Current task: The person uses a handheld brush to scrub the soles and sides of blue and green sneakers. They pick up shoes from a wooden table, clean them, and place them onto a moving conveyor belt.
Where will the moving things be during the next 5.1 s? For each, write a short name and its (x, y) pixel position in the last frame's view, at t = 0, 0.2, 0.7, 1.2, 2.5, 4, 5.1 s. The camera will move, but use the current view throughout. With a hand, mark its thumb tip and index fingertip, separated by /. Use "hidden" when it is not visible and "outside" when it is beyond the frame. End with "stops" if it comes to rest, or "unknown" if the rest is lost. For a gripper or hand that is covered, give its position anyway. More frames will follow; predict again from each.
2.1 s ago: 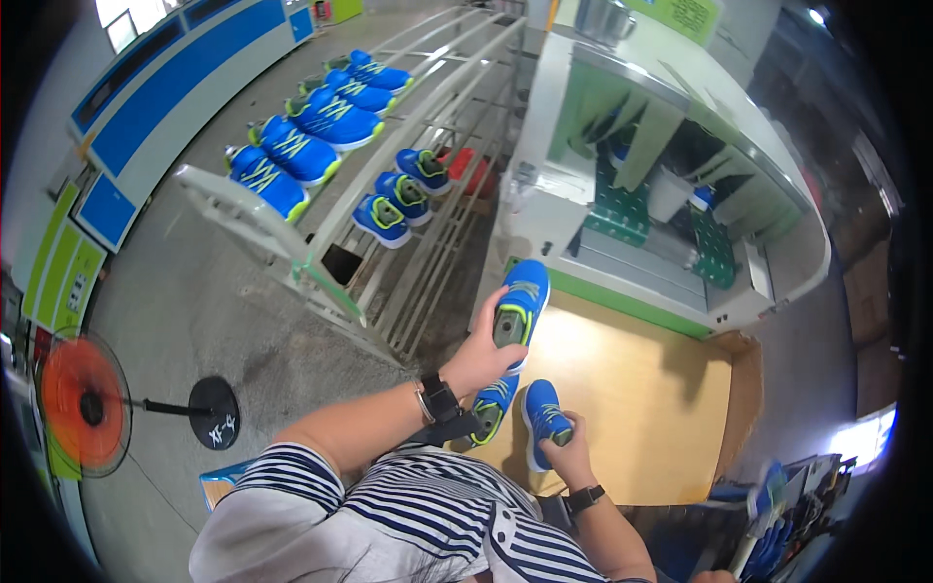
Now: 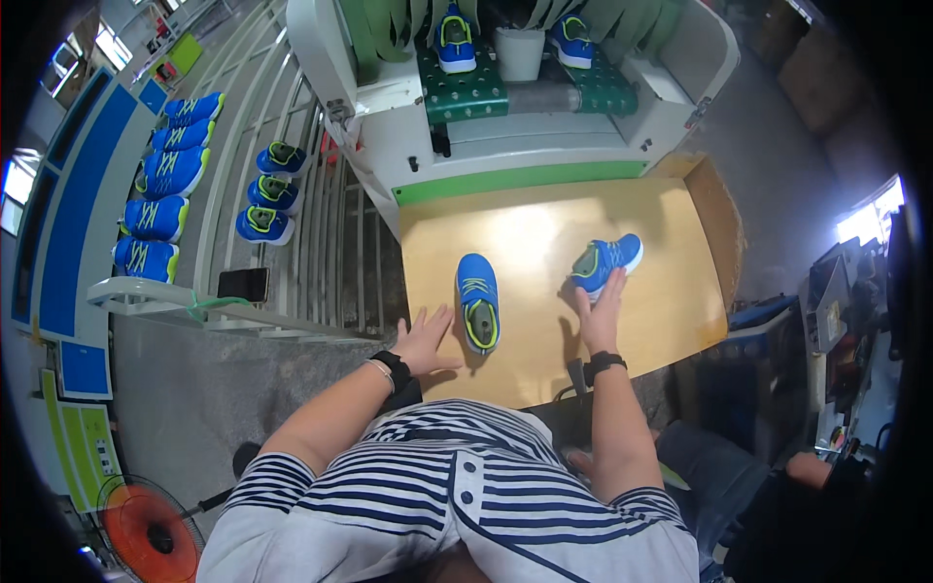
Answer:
blue and green sneaker: (605, 265) (615, 272) (596, 275) (509, 296) stops
blue and green sneaker: hidden hidden hidden (696, 269) (640, 271) (549, 296) (549, 300)
blue and green sneaker: hidden hidden hidden hidden hidden (599, 202) (609, 235)
left hand: (461, 368)/(452, 306) (447, 387)/(449, 317) unknown
right hand: (580, 287)/(614, 263) (610, 276)/(646, 267) (583, 297)/(612, 274) (500, 343)/(531, 298) (629, 308)/(653, 289) (534, 334)/(570, 304) (592, 227)/(632, 240)

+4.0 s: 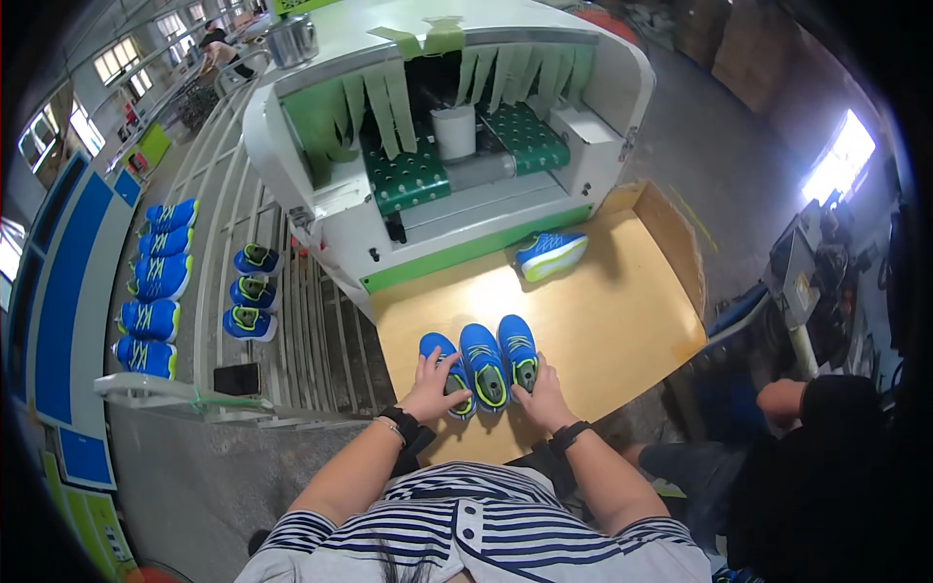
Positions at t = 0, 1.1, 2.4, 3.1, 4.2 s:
blue and green sneaker: (446, 372) (437, 367) (433, 335) stops
blue and green sneaker: (519, 353) (521, 356) (522, 125) (498, 107) (498, 107)
blue and green sneaker: (551, 255) (566, 283) (391, 137) stops
left hand: (469, 396)/(456, 356) (479, 396)/(467, 359) (468, 336)/(450, 303) (495, 396)/(488, 356) (500, 390)/(489, 345)
right hand: (514, 389)/(543, 355) (551, 279)/(593, 281) (529, 160)/(556, 123) (522, 399)/(518, 377) (566, 314)/(595, 287)

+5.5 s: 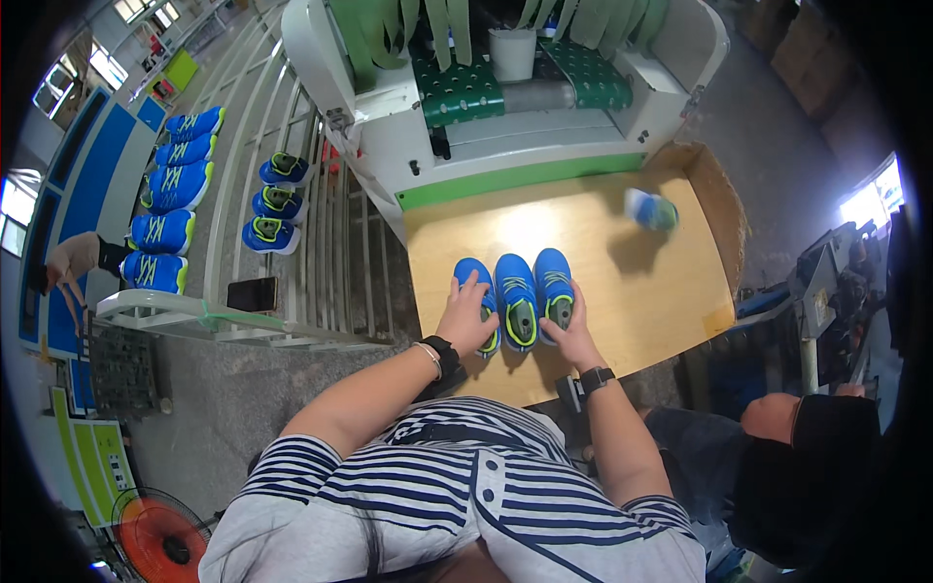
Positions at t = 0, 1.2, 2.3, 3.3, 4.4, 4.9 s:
blue and green sneaker: (554, 293) (555, 293) (572, 42) (550, 30) stops
blue and green sneaker: (652, 211) (505, 157) (446, 43) (446, 43) (446, 43) hidden
blue and green sneaker: hidden hidden hidden (615, 256) (590, 241) (568, 241)
left hand: (494, 318)/(486, 286) (531, 174)/(486, 129) (472, 294)/(451, 276) unknown
right hand: (542, 323)/(574, 282) (545, 312)/(574, 259) (588, 104)/(597, 68) (558, 363)/(581, 321) (596, 231)/(609, 235) (572, 247)/(595, 217)

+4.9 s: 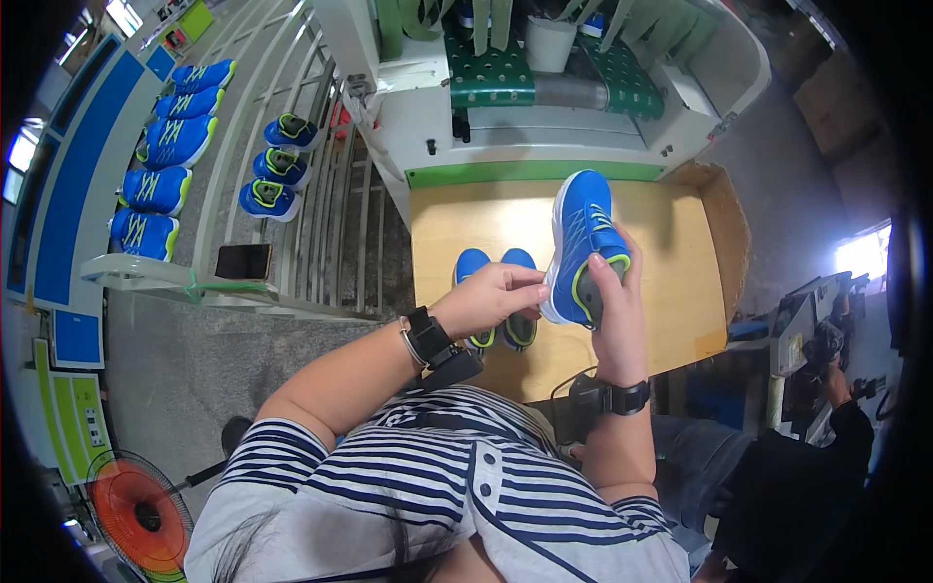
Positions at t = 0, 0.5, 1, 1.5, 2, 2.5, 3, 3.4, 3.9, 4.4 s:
blue and green sneaker: (585, 248) (572, 261) (567, 270) (575, 273) (566, 275) (552, 295) (573, 300) (573, 300) (573, 300) (594, 279)
blue and green sneaker: hidden hidden (608, 211) (608, 211) (608, 211) (608, 211) (608, 211) (599, 205) (556, 188) (507, 54)
left hand: (547, 290)/(558, 286) (535, 307)/(544, 310) (534, 314)/(538, 319) (537, 318)/(537, 323) (534, 323)/(525, 332) (525, 336)/(515, 349) (501, 307)/(501, 303) (495, 282)/(495, 266) (535, 197)/(525, 161) (519, 94)/(483, 66)
right hand: (594, 258)/(616, 229) (577, 274)/(601, 238) (588, 276)/(593, 242) (591, 288)/(601, 252) (592, 304)/(598, 252) (569, 330)/(581, 272) (587, 298)/(600, 287) (589, 230)/(606, 212) (565, 310)/(601, 273) (589, 300)/(627, 270)

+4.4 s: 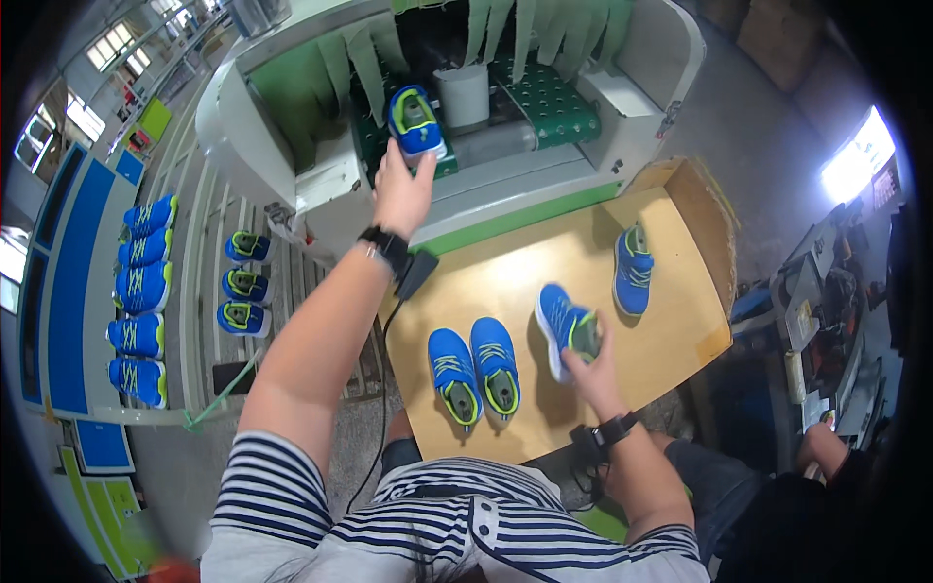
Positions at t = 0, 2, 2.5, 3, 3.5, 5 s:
blue and green sneaker: (566, 329) (504, 68) (504, 68) (504, 68) hidden hidden
blue and green sneaker: (415, 125) (399, 85) (399, 85) (399, 85) hidden hidden
blue and green sneaker: (633, 270) (532, 362) (529, 374) stops
blue and green sneaker: hidden hidden (652, 307) (637, 350) (636, 378) (574, 341)
left hand: (439, 163)/(400, 142) (449, 339)/(431, 317) (446, 345)/(429, 324) (443, 348)/(427, 326) (441, 338)/(426, 318) (534, 369)/(530, 330)
right hand: (565, 352)/(600, 309) (529, 377)/(555, 333) (589, 327)/(600, 329) (621, 352)/(674, 346) (635, 369)/(661, 366) (559, 356)/(586, 327)

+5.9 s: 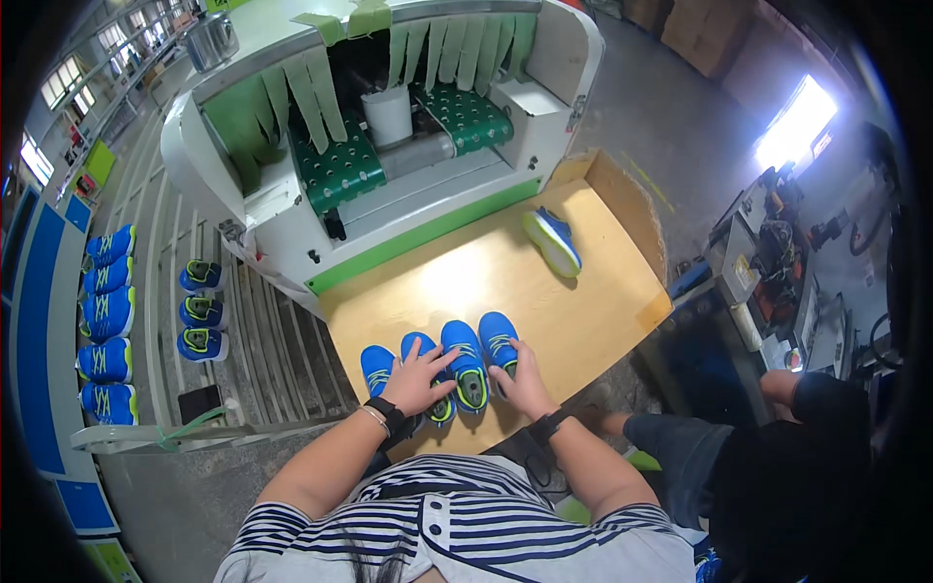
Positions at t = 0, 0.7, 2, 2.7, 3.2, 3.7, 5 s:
blue and green sneaker: (553, 240) (551, 260) (544, 357) stops
blue and green sneaker: hidden hidden (650, 256) (650, 256) (457, 256) (404, 299) (381, 321)
left hand: (456, 387)/(457, 353) (458, 392)/(460, 355) (453, 386)/(457, 352) (456, 386)/(456, 352) (437, 276)/(418, 242) (360, 296)/(373, 272) (381, 307)/(355, 291)
right hand: (494, 367)/(513, 340) (562, 294)/(576, 285) (533, 368)/(552, 339) stops

